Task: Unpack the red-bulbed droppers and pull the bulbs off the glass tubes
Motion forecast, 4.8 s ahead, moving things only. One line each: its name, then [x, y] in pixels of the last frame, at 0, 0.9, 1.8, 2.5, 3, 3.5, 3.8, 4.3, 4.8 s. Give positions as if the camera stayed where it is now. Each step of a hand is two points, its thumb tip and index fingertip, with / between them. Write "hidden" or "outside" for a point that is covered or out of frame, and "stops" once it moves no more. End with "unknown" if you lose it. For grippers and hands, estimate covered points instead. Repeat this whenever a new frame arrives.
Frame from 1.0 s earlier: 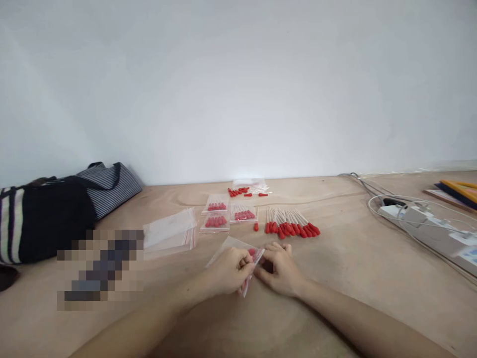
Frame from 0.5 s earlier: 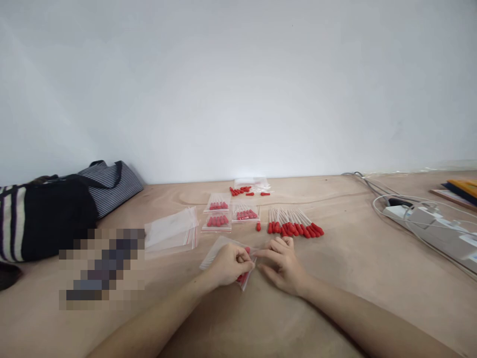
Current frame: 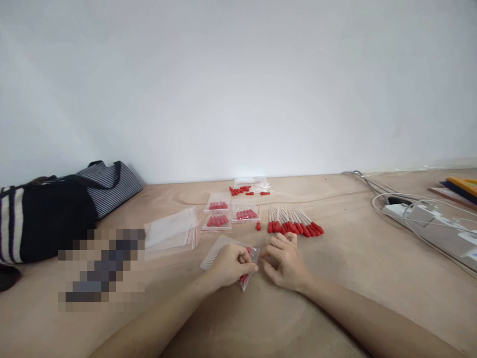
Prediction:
bunch of red-bulbed droppers: hidden hidden hidden hidden [242, 274] [241, 272] [241, 272] [249, 271] [252, 268]
left hand: [256, 268]/[250, 272] [255, 262]/[249, 272] [251, 261]/[251, 271] [249, 263]/[251, 272] [241, 276]/[246, 253] unknown
right hand: [264, 260]/[263, 260] [262, 267]/[263, 265] [257, 252]/[264, 266] [259, 256]/[258, 271] [262, 263]/[267, 265] [252, 272]/[248, 259] [245, 288]/[248, 268] [256, 280]/[259, 263] [259, 280]/[261, 269]

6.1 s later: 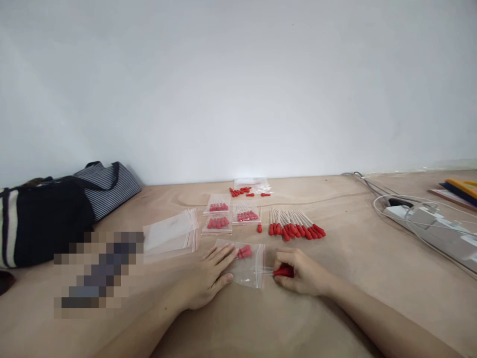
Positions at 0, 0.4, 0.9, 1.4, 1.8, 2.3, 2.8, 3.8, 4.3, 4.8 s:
clear zip bag: [238, 265] [231, 260] [230, 259] [229, 258] [230, 258] [238, 265] [239, 262] [239, 265] [228, 263] [225, 269]
bunch of red-bulbed droppers: [278, 271] [289, 265] [288, 223] [267, 221] [264, 226] stops
bunch of red-bulbed droppers: [242, 252] [237, 249] [236, 248] [236, 248] [236, 248] [244, 255] [248, 262] [279, 265] [297, 272] [278, 218]
left hand: [232, 276]/[240, 250] [228, 272]/[235, 247] [226, 272]/[233, 247] [226, 272]/[232, 247] [226, 271]/[233, 247] [234, 278]/[240, 251] [236, 279]/[244, 258] [232, 281]/[240, 254] [215, 261]/[217, 250] [212, 273]/[210, 247]
right hand: [285, 279]/[281, 277] [298, 273]/[294, 270] [290, 232]/[291, 231] [269, 221]/[267, 217] [263, 224]/[264, 223] [263, 266]/[260, 266] [255, 272]/[257, 258] [281, 275]/[281, 265] [306, 285]/[306, 285] [275, 225]/[278, 230]

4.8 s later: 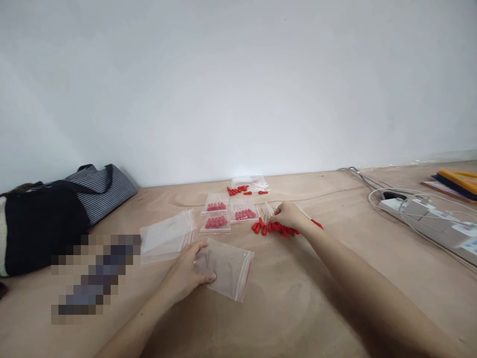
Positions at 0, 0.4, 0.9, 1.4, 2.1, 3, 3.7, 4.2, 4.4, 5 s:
clear zip bag: [224, 268] [179, 235] [172, 266] stops
clear zip bag: [244, 212] [244, 212] [244, 212] [244, 207] [249, 257] [240, 269] stops
left hand: [212, 273]/[208, 247] [171, 237]/[164, 232] [228, 233]/[231, 227] [236, 214]/[237, 215] [244, 286]/[248, 290] [256, 283]/[253, 251] [259, 252]/[260, 259] [260, 252]/[260, 256] [259, 252]/[261, 256] [255, 252]/[263, 260]
right hand: [273, 222]/[276, 227] [265, 220]/[268, 218] [252, 227]/[257, 220] [258, 228]/[258, 227] [273, 264]/[275, 266] [262, 266]/[271, 272] [265, 260]/[265, 270] [265, 263]/[264, 269] [261, 267]/[263, 269] [263, 260]/[265, 267]

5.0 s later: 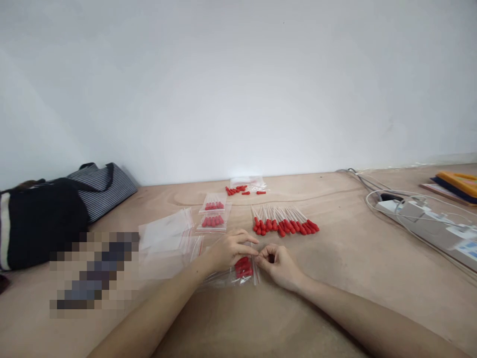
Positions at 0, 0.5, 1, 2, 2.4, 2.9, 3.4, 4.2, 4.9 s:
clear zip bag: [168, 263] [168, 263] [168, 263] [168, 263] [162, 261] [163, 252] [167, 234] [171, 228] [171, 228]
left hand: [250, 250]/[258, 258] [252, 250]/[252, 259] [251, 251]/[253, 258] [253, 253]/[249, 259] [206, 257]/[209, 242] [177, 262]/[180, 253] [192, 229]/[187, 220] [245, 278]/[246, 246] [243, 277]/[246, 248]
right hand: [258, 259]/[260, 265] [261, 259]/[261, 265] [257, 264]/[259, 268] [261, 258]/[266, 268] [267, 270]/[257, 271] [261, 267]/[255, 273] [262, 267]/[254, 270] [258, 271]/[253, 261] [263, 270]/[249, 266]

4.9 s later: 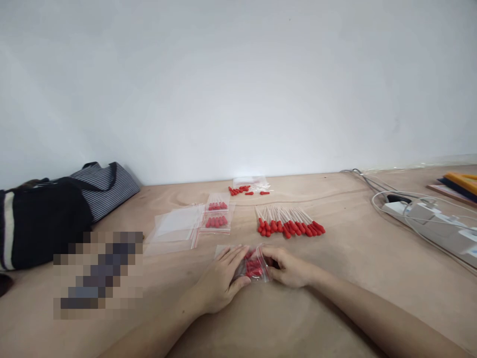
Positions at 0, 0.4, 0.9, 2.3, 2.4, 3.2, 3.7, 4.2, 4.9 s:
clear zip bag: [241, 265] [242, 265] [241, 266] [225, 257] [226, 257] [232, 264] [236, 269] stops
bunch of red-bulbed droppers: [253, 263] [253, 265] [261, 263] [253, 218] [253, 221] stops
bunch of red-bulbed droppers: [252, 272] [252, 275] [250, 273] [235, 255] [235, 255] [235, 255] [246, 264] [257, 275] [291, 271]
left hand: [248, 279]/[251, 249] [247, 279]/[251, 251] [247, 279]/[251, 252] [232, 271]/[235, 246] [232, 270]/[235, 246] unknown
right hand: [269, 272]/[255, 268] [264, 274]/[249, 268] [268, 273]/[257, 265] [255, 222]/[252, 221] [252, 224]/[249, 221] [253, 235]/[254, 232] [253, 278]/[249, 265] [258, 284]/[259, 279] [297, 285]/[297, 280]

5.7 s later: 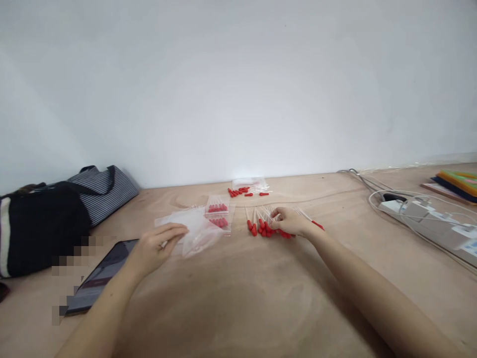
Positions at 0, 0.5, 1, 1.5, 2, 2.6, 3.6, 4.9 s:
clear zip bag: [198, 232] [180, 227] [176, 229] stops
clear zip bag: [219, 223] [219, 223] [219, 223] [219, 223] [219, 223] [216, 224] [243, 266] [237, 273]
left hand: [181, 234]/[188, 234] [197, 237]/[198, 222] [257, 231]/[258, 220] [259, 235]/[261, 220] [258, 236]/[260, 223] [235, 233]/[236, 223] [238, 278]/[247, 256] [253, 255]/[264, 255]
right hand: [272, 227]/[271, 220] [258, 227]/[258, 233] [259, 218]/[264, 219] [275, 235]/[271, 226] [271, 231]/[263, 224] [277, 241]/[269, 235] [279, 253]/[275, 255] [266, 268]/[264, 275]

